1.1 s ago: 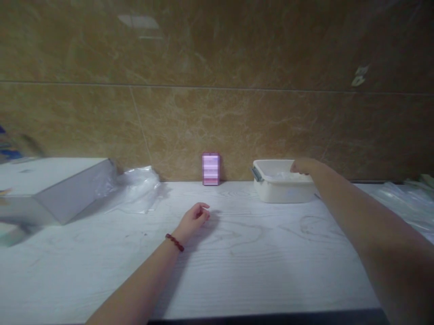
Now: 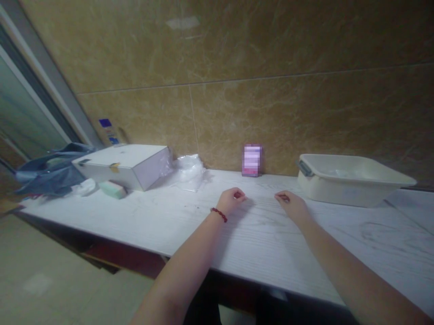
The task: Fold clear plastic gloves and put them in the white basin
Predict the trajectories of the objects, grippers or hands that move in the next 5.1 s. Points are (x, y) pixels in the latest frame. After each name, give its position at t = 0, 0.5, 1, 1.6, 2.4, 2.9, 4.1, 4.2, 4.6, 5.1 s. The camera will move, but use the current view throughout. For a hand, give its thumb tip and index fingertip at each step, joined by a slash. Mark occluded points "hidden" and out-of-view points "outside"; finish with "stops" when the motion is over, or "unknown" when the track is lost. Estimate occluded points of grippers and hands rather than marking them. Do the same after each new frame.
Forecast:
clear plastic glove: hidden hidden hidden (196, 175) (194, 175) (188, 174) (255, 218) (265, 222) (270, 209) (275, 216)
left hand: (247, 197)/(244, 197) (219, 179)/(216, 183) (199, 180)/(194, 173) (196, 170)/(197, 171) (191, 170)/(191, 172) (183, 161)/(183, 160) (228, 194)/(230, 194) (229, 198)/(232, 197) (251, 204)/(244, 188) (235, 204)/(234, 202)
right hand: (277, 197)/(277, 197) (280, 196)/(278, 195) (278, 194)/(276, 195) (278, 194)/(276, 195) (278, 195)/(276, 195) (279, 195)/(276, 195) (272, 198)/(270, 201) (275, 195)/(274, 198) (278, 192)/(276, 197) (291, 191)/(286, 196)

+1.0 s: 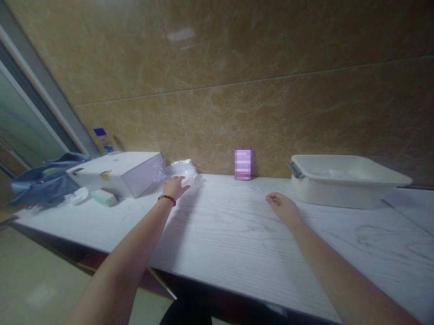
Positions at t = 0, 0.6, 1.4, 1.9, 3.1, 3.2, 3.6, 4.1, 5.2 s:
clear plastic glove: hidden (187, 180) (184, 181) (176, 180) (236, 225) (246, 229) (250, 215) (255, 222) (271, 234)
left hand: (189, 186)/(185, 178) (186, 176)/(188, 177) (181, 176)/(182, 178) (170, 167)/(172, 166) (208, 200)/(212, 200) (208, 204)/(213, 203) (228, 210)/(224, 193) (216, 210)/(216, 208) (226, 227)/(225, 224)
right hand: (268, 198)/(267, 199) (268, 199)/(267, 199) (268, 199)/(266, 199) (268, 199)/(267, 200) (252, 203)/(251, 206) (255, 200)/(255, 203) (257, 197)/(257, 202) (268, 195)/(266, 201) (289, 202)/(286, 207)

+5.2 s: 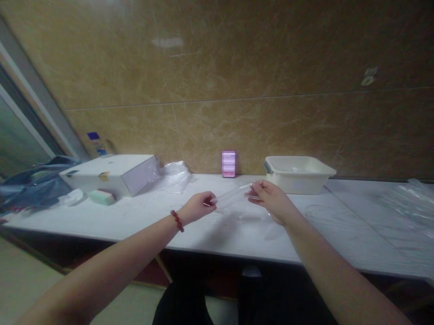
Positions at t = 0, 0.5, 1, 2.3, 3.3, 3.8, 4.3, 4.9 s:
clear plastic glove: (244, 207) (257, 210) (230, 182) (229, 203) (232, 212) (225, 212) (220, 206) (228, 204)
left hand: (215, 207)/(215, 206) (218, 214)/(220, 205) (217, 165)/(215, 166) (215, 220)/(218, 215) (218, 234)/(226, 229) (243, 260)/(250, 236) (243, 261)/(250, 236) (224, 210)/(230, 204)
right hand: (253, 184)/(252, 189) (257, 184)/(258, 188) (243, 159)/(242, 162) (242, 219)/(238, 218) (250, 226)/(242, 219) (231, 212)/(223, 205) (231, 198)/(228, 189) (230, 211)/(230, 200)

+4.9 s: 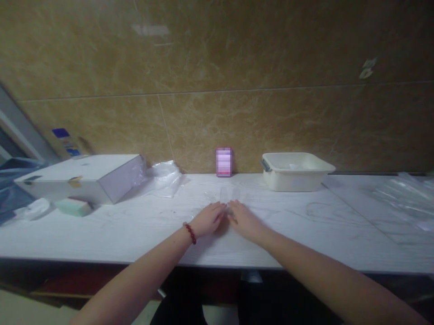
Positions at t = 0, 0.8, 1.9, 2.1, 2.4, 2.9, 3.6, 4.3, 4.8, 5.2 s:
clear plastic glove: (226, 208) (230, 206) (221, 220) (221, 220) (221, 221) (222, 219) (225, 223) stops
left hand: (222, 215)/(228, 207) (227, 200)/(228, 191) (191, 198)/(189, 197) (195, 208)/(189, 212) (195, 205)/(194, 209) (204, 214)/(199, 202) (213, 218)/(208, 203) (201, 219)/(204, 212) (204, 222)/(207, 213) (207, 222)/(211, 216)
right hand: (229, 215)/(228, 203) (224, 232)/(227, 213) (228, 221)/(229, 209) (235, 210)/(231, 205) (216, 205)/(213, 205) (214, 210)/(212, 202) (218, 211)/(214, 211) (224, 216)/(220, 217) (228, 215)/(223, 218) (229, 216)/(223, 219)

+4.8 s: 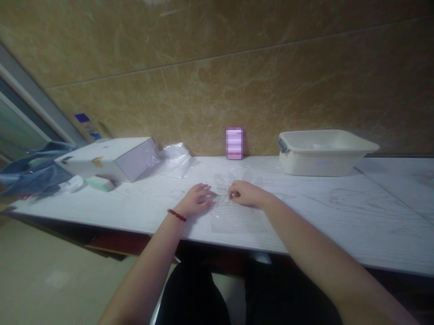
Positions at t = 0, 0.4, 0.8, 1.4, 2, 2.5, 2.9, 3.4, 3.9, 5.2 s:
clear plastic glove: (232, 205) (232, 205) (232, 205) (233, 205) (235, 204) (246, 194) (250, 193) (245, 194) (244, 195) (243, 199)
left hand: (211, 202)/(215, 194) (214, 203)/(218, 197) (214, 202)/(217, 198) (215, 205)/(216, 198) (211, 211)/(215, 196) (230, 177)/(231, 176) (241, 186)/(247, 185) (246, 178)/(248, 181) (244, 187)/(243, 187) (235, 187)/(237, 182)
right hand: (236, 197)/(230, 200) (237, 198)/(230, 201) (239, 194)/(233, 200) (231, 204)/(228, 197) (238, 203)/(233, 195) (270, 175)/(270, 177) (263, 178)/(264, 179) (250, 178)/(251, 179) (256, 182)/(254, 183) (254, 192)/(249, 187)

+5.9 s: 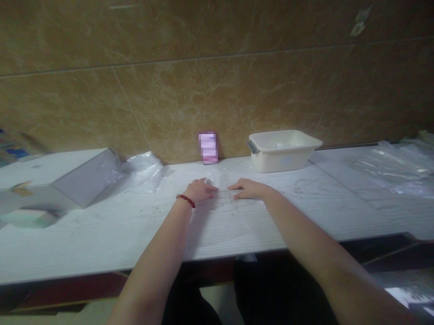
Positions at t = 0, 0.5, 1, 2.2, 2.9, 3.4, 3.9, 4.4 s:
clear plastic glove: (223, 203) (221, 206) (217, 213) (211, 217) (212, 201) (210, 199) (210, 194) (210, 193)
left hand: (214, 195)/(215, 189) (199, 254)/(209, 228) (198, 261)/(212, 251) (189, 246)/(203, 236) (193, 188)/(195, 191) (193, 194)/(193, 195) (195, 192)/(191, 188) (196, 187)/(194, 182)
right hand: (235, 199)/(229, 189) (236, 199)/(229, 188) (240, 195)/(235, 190) (235, 235)/(222, 223) (228, 187)/(228, 197) (223, 187)/(226, 189) (223, 185)/(227, 186) (223, 185)/(226, 183)

